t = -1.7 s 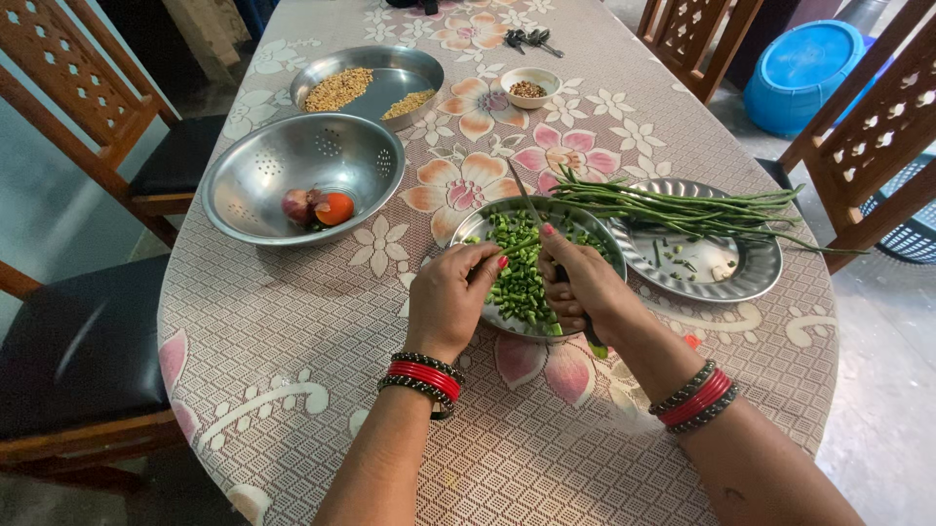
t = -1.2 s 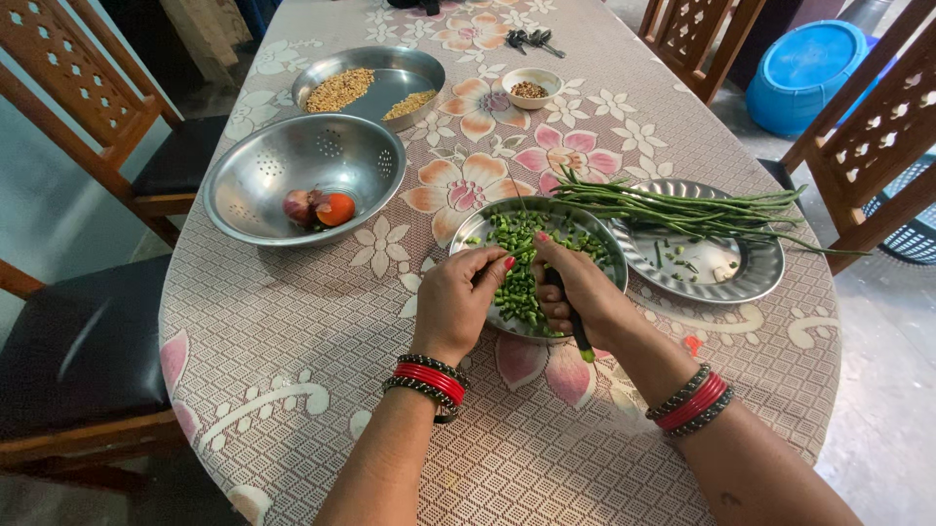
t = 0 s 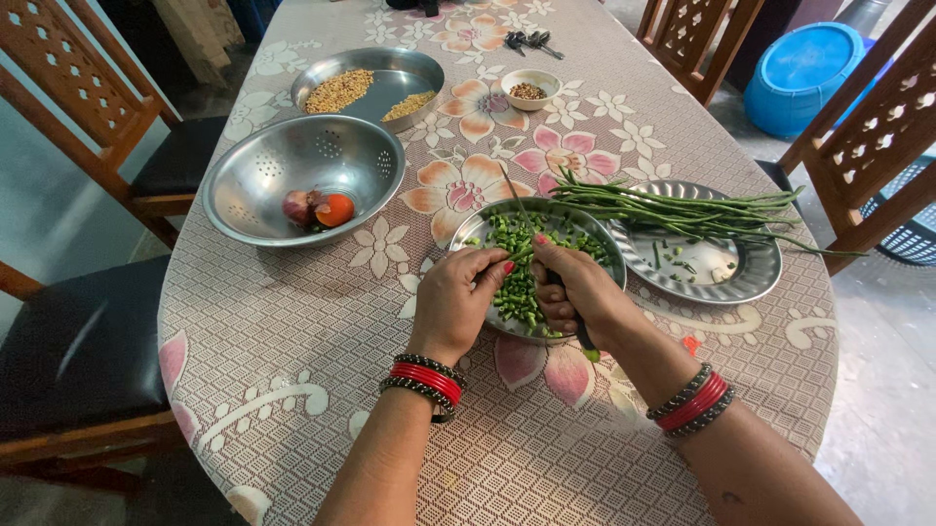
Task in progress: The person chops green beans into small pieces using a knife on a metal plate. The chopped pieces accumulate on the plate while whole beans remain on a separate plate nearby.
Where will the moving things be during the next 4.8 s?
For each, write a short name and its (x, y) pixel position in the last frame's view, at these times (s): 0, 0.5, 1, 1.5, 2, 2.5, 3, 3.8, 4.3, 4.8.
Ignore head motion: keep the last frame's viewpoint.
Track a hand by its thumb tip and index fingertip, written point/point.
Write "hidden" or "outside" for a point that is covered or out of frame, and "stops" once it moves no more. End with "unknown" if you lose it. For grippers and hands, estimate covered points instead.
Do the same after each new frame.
right hand: (543, 239)/(546, 277) (541, 239)/(544, 282) (539, 239)/(545, 281) (543, 236)/(548, 278) (553, 227)/(553, 274) (539, 238)/(545, 282) (540, 235)/(549, 284) (532, 245)/(538, 285) stops

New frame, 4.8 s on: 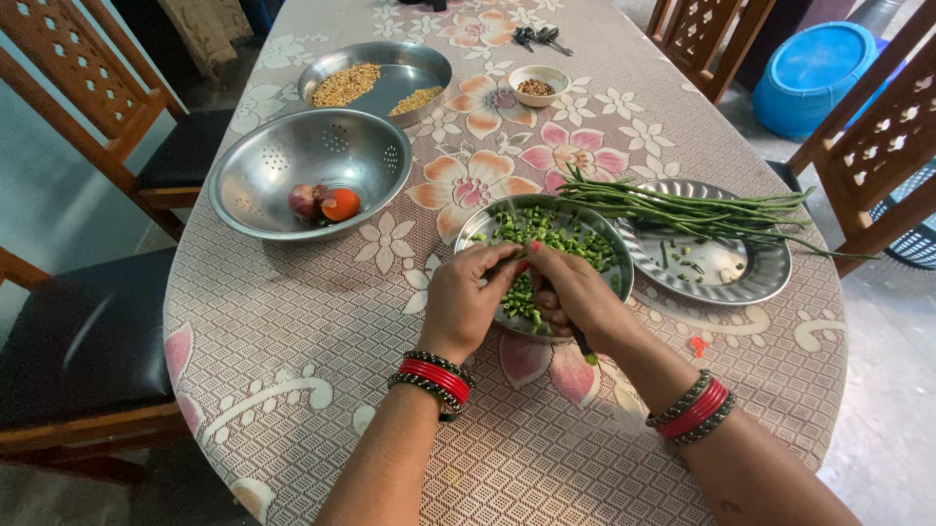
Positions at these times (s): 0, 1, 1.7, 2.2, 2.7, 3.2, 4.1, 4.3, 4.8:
knife with black and green handle: (538, 272) (544, 268) (540, 272) (550, 263) (534, 268) (537, 274) (543, 246) (545, 239) (682, 204)
right hand: (538, 245)/(544, 283) (544, 241)/(548, 281) (536, 245)/(544, 283) (547, 239)/(551, 278) (538, 250)/(542, 286) (531, 254)/(540, 294) (529, 271)/(533, 264) (535, 267)/(533, 257) (671, 231)/(689, 207)

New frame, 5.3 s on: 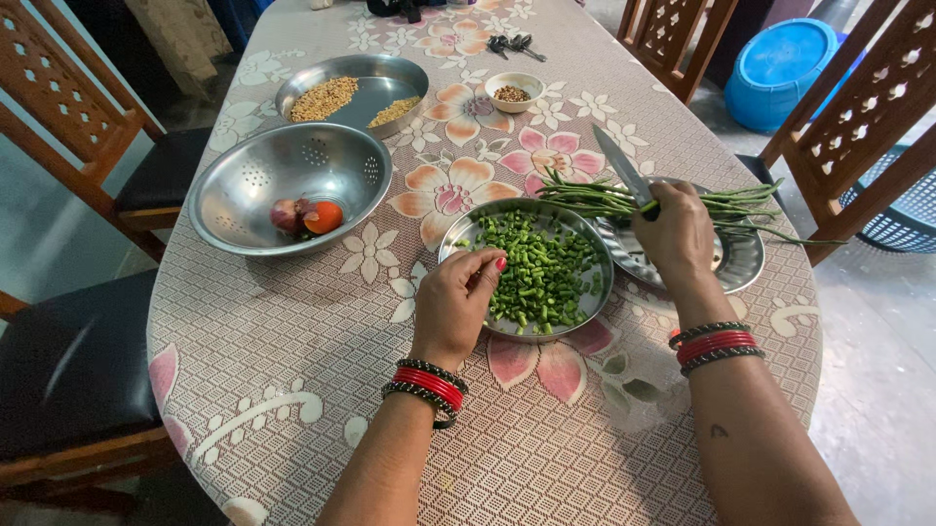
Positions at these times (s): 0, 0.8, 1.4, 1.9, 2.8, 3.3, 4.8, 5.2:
knife with black and green handle: (642, 196) (645, 187) (542, 239) (565, 219) (540, 254) (537, 227) (672, 221) (604, 229)
long green bean: hidden (638, 199) (594, 218) (601, 221) (599, 222) (558, 246) (478, 229) (479, 236)
left hand: (500, 262)/(502, 252) (499, 265)/(503, 254) (502, 267)/(519, 237) (473, 255)/(486, 218) (489, 256)/(491, 228) (504, 260)/(498, 248) (466, 244)/(463, 228) (473, 249)/(468, 233)
right hand: (632, 215)/(643, 190) (631, 200)/(647, 185) (526, 250)/(531, 230) (559, 216)/(542, 222) (538, 231)/(544, 270) (528, 240)/(549, 242) (688, 206)/(652, 203) (612, 200)/(579, 211)

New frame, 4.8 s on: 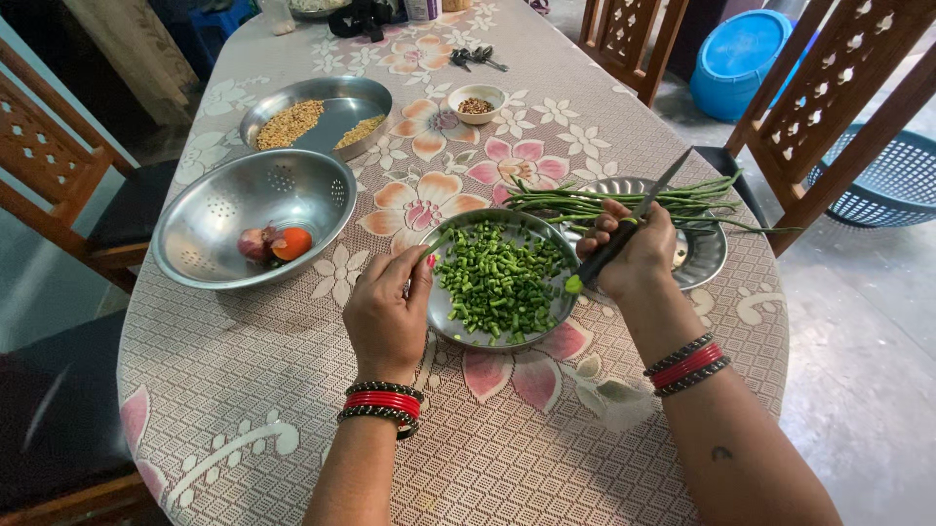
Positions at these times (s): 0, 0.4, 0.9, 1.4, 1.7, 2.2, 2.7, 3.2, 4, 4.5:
knife with black and green handle: (632, 222) (565, 236) (499, 280) (505, 275) (496, 279) (495, 272) (504, 271) (495, 277) (494, 281) (508, 268)
long green bean: (439, 245) (442, 252) (381, 316) (374, 324) (380, 326) (377, 329) (472, 266) stops
left hand: (427, 261)/(423, 246) (435, 265)/(431, 250) (460, 278)/(459, 262) (455, 275)/(453, 267) (464, 276)/(463, 267) (456, 274)/(450, 261) (459, 281)/(458, 269) (464, 281)/(463, 269) (469, 282)/(467, 269) (453, 276)/(451, 265)
right hand: (646, 206)/(610, 206) (570, 207)/(540, 219) (488, 250)/(494, 289) (498, 242)/(507, 285) (488, 248)/(498, 289) (491, 246)/(502, 291) (496, 246)/(507, 283) (492, 245)/(501, 287) (486, 251)/(498, 289) (501, 237)/(513, 282)

